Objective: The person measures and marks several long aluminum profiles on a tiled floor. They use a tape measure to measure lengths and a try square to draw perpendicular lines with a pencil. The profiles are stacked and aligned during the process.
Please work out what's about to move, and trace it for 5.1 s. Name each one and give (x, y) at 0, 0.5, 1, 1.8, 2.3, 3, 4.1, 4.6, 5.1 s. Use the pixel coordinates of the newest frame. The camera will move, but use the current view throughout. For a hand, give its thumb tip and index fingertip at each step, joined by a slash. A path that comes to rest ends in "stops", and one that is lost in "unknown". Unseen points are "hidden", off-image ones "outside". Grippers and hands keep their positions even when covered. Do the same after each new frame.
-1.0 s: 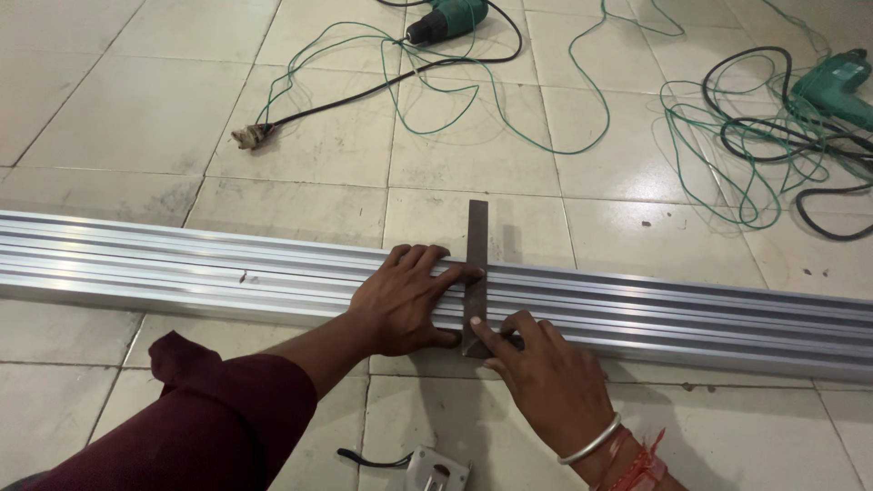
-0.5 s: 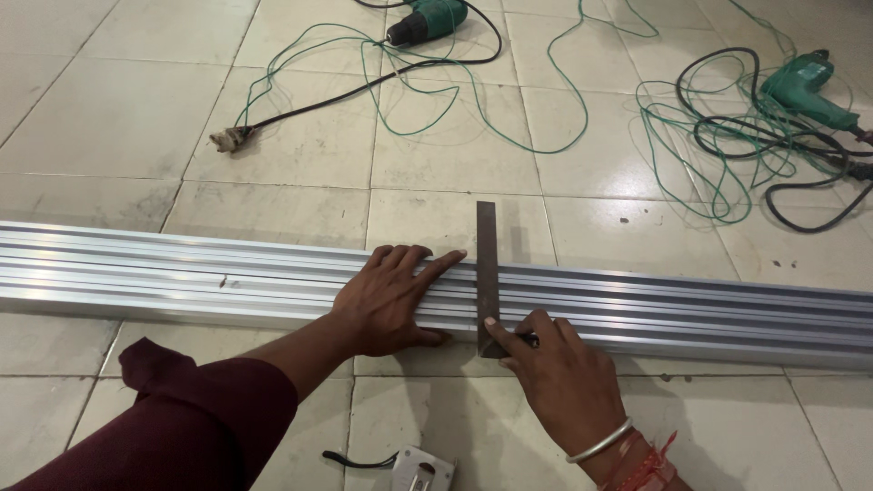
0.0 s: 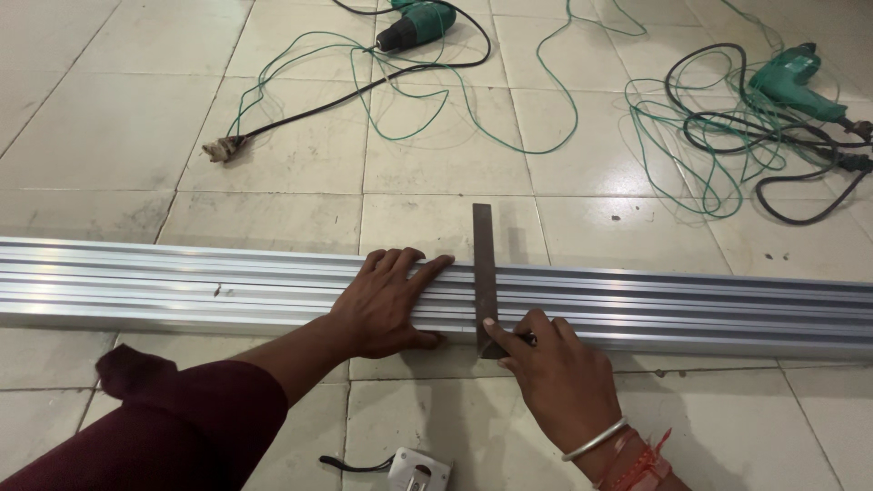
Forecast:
left hand: (440, 344)/(444, 256) (472, 339)/(469, 255) (477, 337)/(487, 280) stops
right hand: (501, 367)/(485, 320) (501, 367)/(486, 321) (537, 370)/(538, 321) (538, 363)/(541, 330) (537, 364)/(544, 331) (535, 362)/(545, 331) (535, 363)/(547, 332) (540, 361)/(549, 317) (572, 258)/(545, 264)

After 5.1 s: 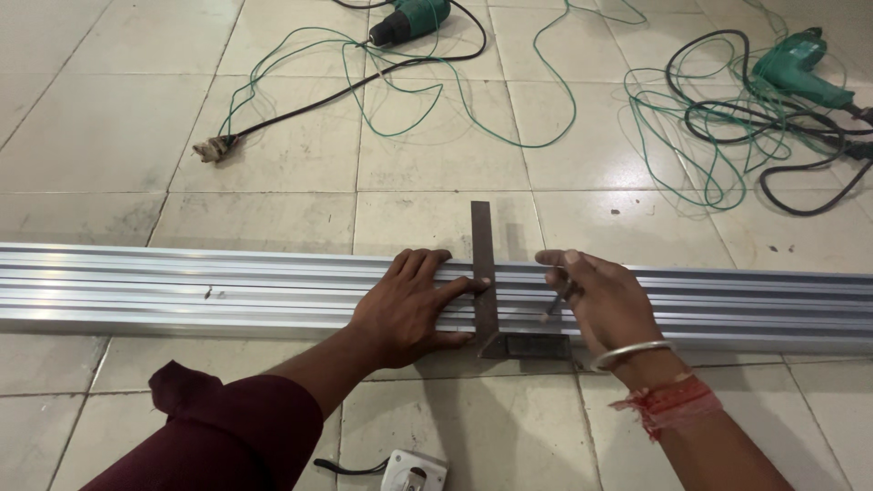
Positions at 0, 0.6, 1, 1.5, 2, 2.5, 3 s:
pencil: (561, 295) (556, 267) (526, 275) (518, 280) (509, 283) (511, 321) (517, 341)
right hand: (571, 254)/(543, 261) (575, 254)/(557, 267) (523, 279)/(519, 255) (515, 283)/(510, 265) (511, 293)/(505, 278) (513, 332)/(507, 313) (513, 346)/(511, 336)

